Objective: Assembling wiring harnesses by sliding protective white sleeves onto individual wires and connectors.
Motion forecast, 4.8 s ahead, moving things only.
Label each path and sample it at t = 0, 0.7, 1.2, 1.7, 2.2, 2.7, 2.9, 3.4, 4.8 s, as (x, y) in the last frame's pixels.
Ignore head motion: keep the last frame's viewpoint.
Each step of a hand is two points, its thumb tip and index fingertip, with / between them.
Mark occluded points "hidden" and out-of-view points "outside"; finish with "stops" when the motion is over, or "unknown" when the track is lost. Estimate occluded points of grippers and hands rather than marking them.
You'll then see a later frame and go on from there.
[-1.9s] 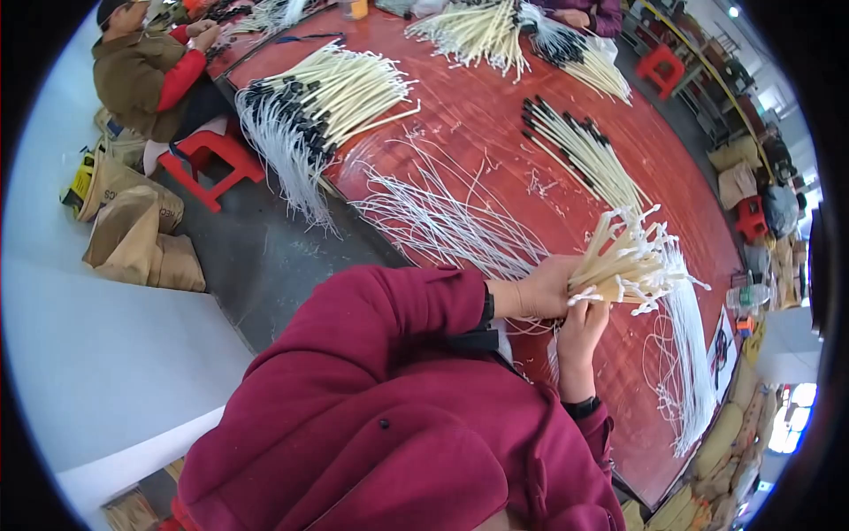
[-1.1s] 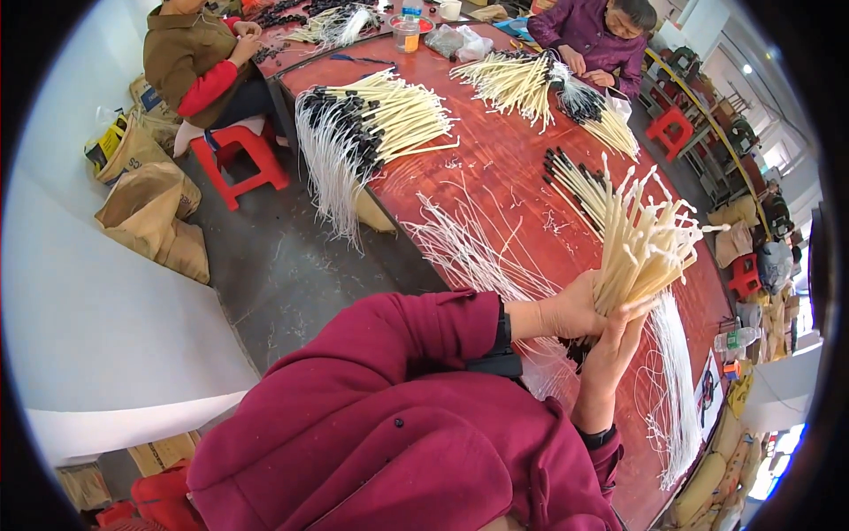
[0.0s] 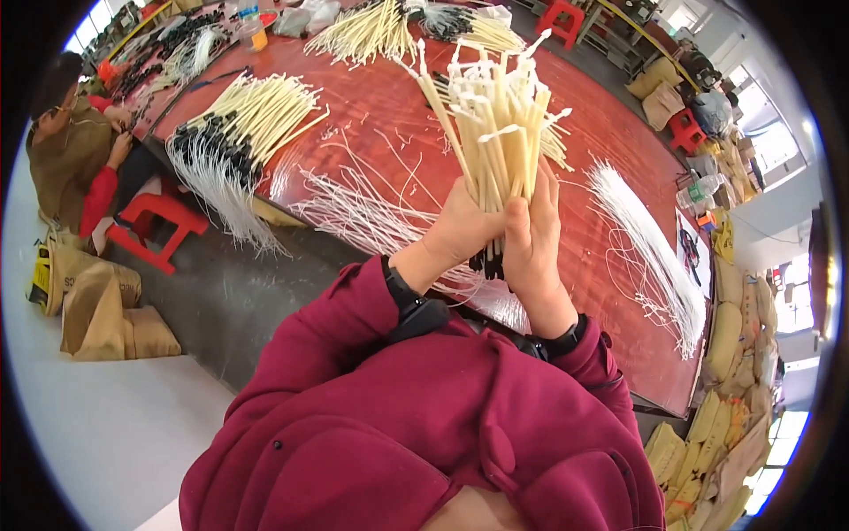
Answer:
bundle of sleeved wires: (499, 179) (527, 179) (513, 169) (518, 178) (486, 170) (474, 167) (476, 179) (446, 178) (184, 63)
left hand: (534, 208)/(526, 172) (560, 221)/(552, 173) (553, 213)/(538, 165) (556, 236)/(548, 169) (530, 220)/(518, 159) (518, 207)/(510, 160) (524, 229)/(518, 169) (484, 206)/(482, 163) (187, 84)/(175, 78)
right hand: (514, 197)/(530, 152) (559, 223)/(559, 157) (550, 206)/(555, 157) (550, 238)/(556, 155) (522, 224)/(544, 144) (501, 236)/(527, 155) (492, 263)/(522, 164) (513, 242)/(526, 152) (443, 202)/(425, 215)

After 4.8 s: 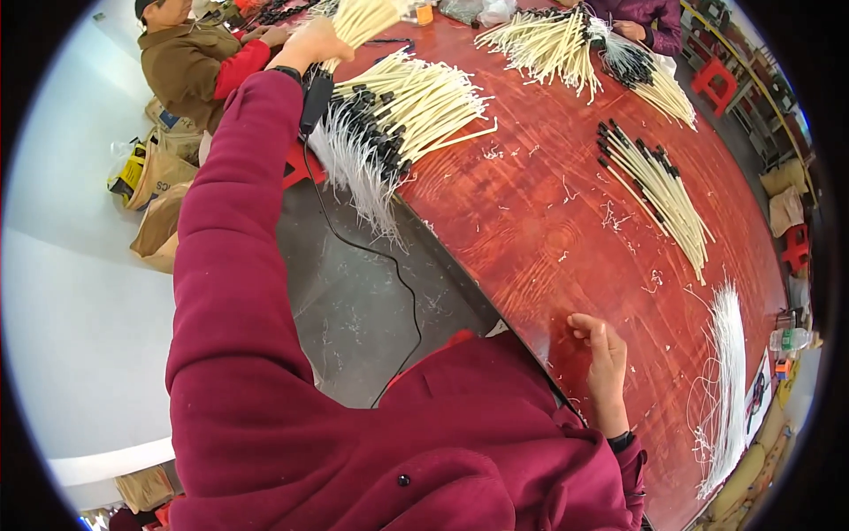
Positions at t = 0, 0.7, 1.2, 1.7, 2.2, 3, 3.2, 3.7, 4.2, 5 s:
bundle of sleeved wires: (348, 29) (393, 77) (395, 76) hidden hidden hidden hidden hidden hidden hidden
thin white wire: hidden hidden hidden (703, 307) (719, 379) (712, 394) (707, 392) (692, 365) (690, 360) (694, 351)
left hand: (347, 54)/(331, 41) (399, 79)/(365, 68) (395, 35)/(371, 34) (634, 259)/(634, 241) (714, 369)/(719, 365) (698, 390)/(698, 387) (697, 382)/(697, 377) (647, 296)/(639, 295) (633, 294)/(625, 290) (638, 289)/(630, 287)
right hand: (600, 322)/(575, 319) (584, 316)/(572, 310) (597, 327)/(584, 320) (649, 314)/(656, 297) (706, 407)/(715, 398) (681, 406)/(703, 395) (679, 410)/(700, 395) (681, 413)/(699, 397) (688, 402)/(705, 386) (669, 388)/(694, 366)

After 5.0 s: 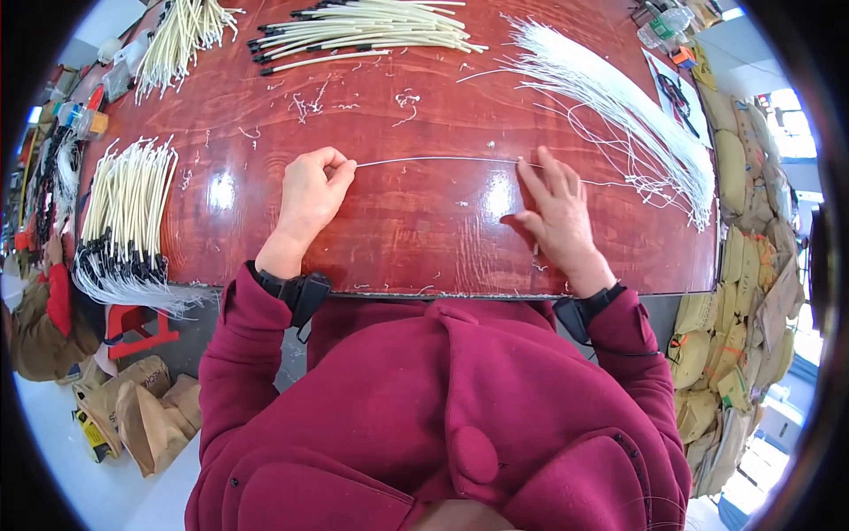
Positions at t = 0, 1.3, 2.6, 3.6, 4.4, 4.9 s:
thin white wire: (484, 159) (460, 180) (458, 173) (437, 218) (280, 308) (280, 308)
cream sleeve with black connector: (325, 60) (299, 71) (262, 211) (404, 199) (450, 282) (443, 283)
left hand: (344, 165)/(337, 173) (320, 60)/(318, 54) (287, 210)/(288, 201) (320, 221)/(306, 216) (416, 253)/(414, 241) (533, 105)/(532, 93)
right hand: (517, 210)/(530, 156) (531, 216)/(541, 171) (528, 210)/(539, 168) (451, 217)/(445, 206) (575, 159)/(579, 132) (562, 156)/(553, 117)

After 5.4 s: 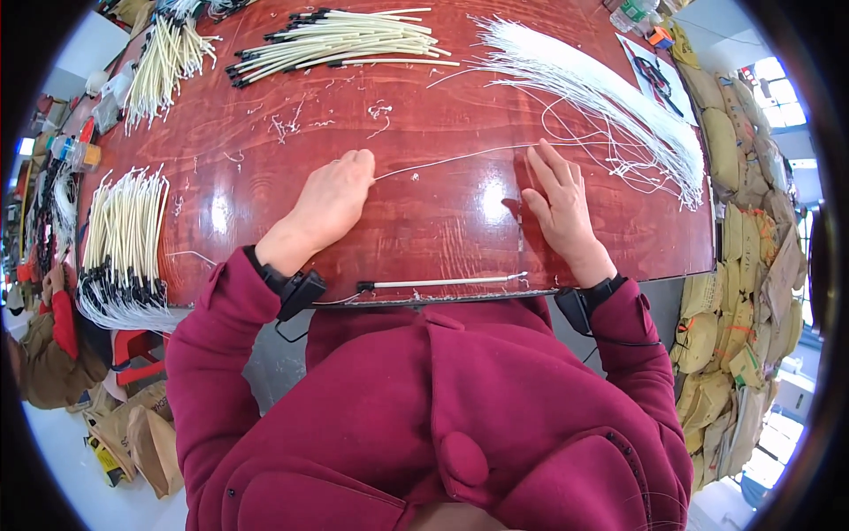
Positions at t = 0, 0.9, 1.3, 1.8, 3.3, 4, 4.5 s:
thin white wire: (497, 149) (459, 164) (473, 170) (450, 175) (472, 193) (349, 258) (326, 265)
cream sleeve with black connector: (395, 61) (395, 61) (384, 66) (239, 216) (397, 192) (480, 255) (480, 261)
left hand: (367, 177)/(362, 176) (352, 107)/(343, 96) (401, 62)/(401, 57) (246, 217)/(245, 211) (384, 209)/(381, 193) (205, 269)/(195, 254) (494, 150)/(501, 135)
right hand: (529, 189)/(535, 148) (505, 204)/(509, 154) (498, 208)/(504, 161) (499, 209)/(499, 170) (452, 214)/(454, 161) (544, 234)/(540, 221) (541, 173)/(548, 146)

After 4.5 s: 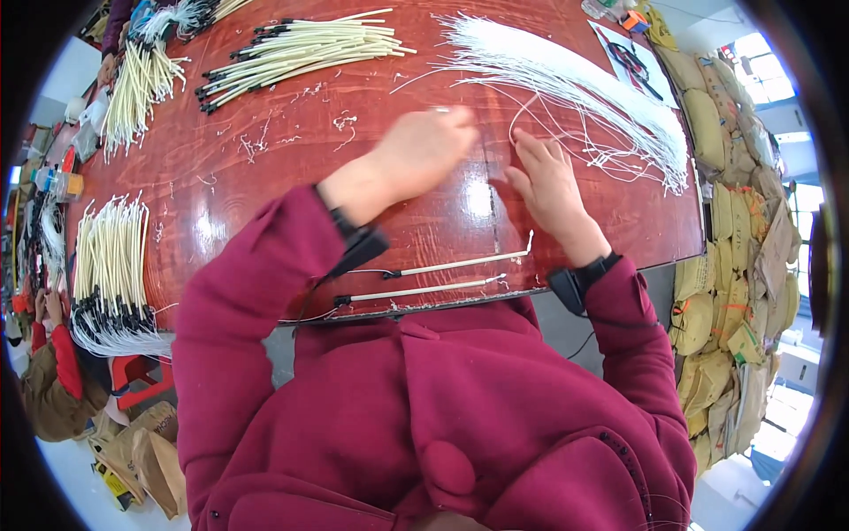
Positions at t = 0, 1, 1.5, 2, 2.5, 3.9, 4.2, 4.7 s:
thin white wire: (513, 126) (462, 199) (411, 183) (408, 181) (419, 196) (416, 188) (417, 188) (421, 183)
cream sleeve with black connector: hidden hidden hidden hidden hidden (222, 266) (233, 259) (237, 252)
pile of cream sleeves with black connectors: (300, 53) (300, 53) (300, 53) (296, 54) (283, 108) stops
left hand: (455, 156)/(461, 138) (352, 167)/(342, 173) (273, 168)/(253, 165) (303, 33)/(294, 28) (285, 85)/(271, 74) (241, 263)/(244, 251) (252, 255)/(255, 242) (262, 249)/(265, 236)
right hand: (509, 173)/(514, 144) (508, 233)/(505, 200) (479, 212)/(479, 170) (473, 203)/(473, 165) (475, 226)/(473, 184) (482, 216)/(472, 183) stops

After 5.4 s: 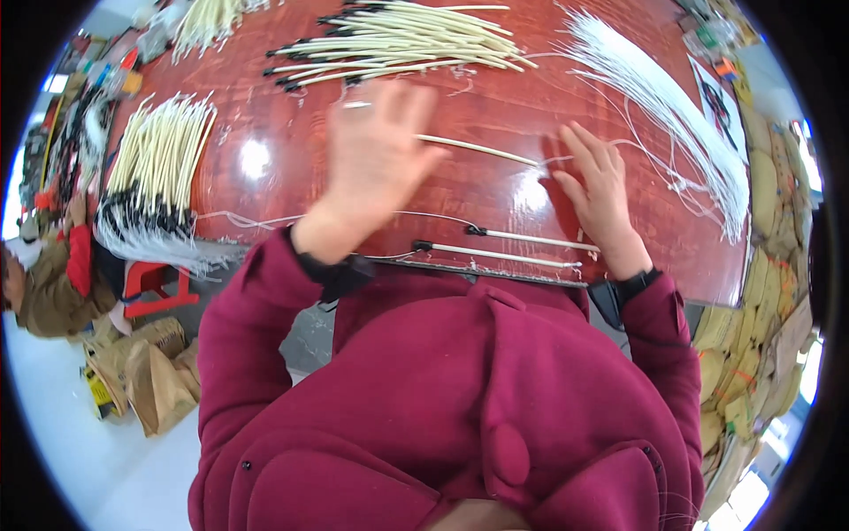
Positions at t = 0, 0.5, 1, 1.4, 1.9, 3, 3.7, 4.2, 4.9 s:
thin white wire: (547, 162) (362, 198) (374, 232) (374, 232) (374, 232) (374, 232) (374, 232) (374, 232) hidden
cream sleeve with black connector: (464, 146) (511, 207) (520, 251) stops
thin white wire: hidden hidden (630, 105) (629, 131) (555, 142) (517, 144) hidden hidden (549, 155)
cream sleeve with black connector: hidden hidden hidden hidden hidden (342, 72) (279, 147) (292, 162) (454, 145)
left hand: (441, 139)/(434, 114) (254, 166)/(245, 165) (562, 88)/(556, 82) (562, 97)/(561, 94) (410, 135)/(405, 130) (365, 63)/(368, 56) (350, 130)/(353, 123) (359, 144)/(358, 140) (507, 175)/(509, 169)
right hand: (559, 176)/(566, 131) (584, 206)/(588, 205) (624, 159)/(625, 140) (633, 170)/(641, 144) (589, 191)/(601, 149) (580, 198)/(587, 154) unknown

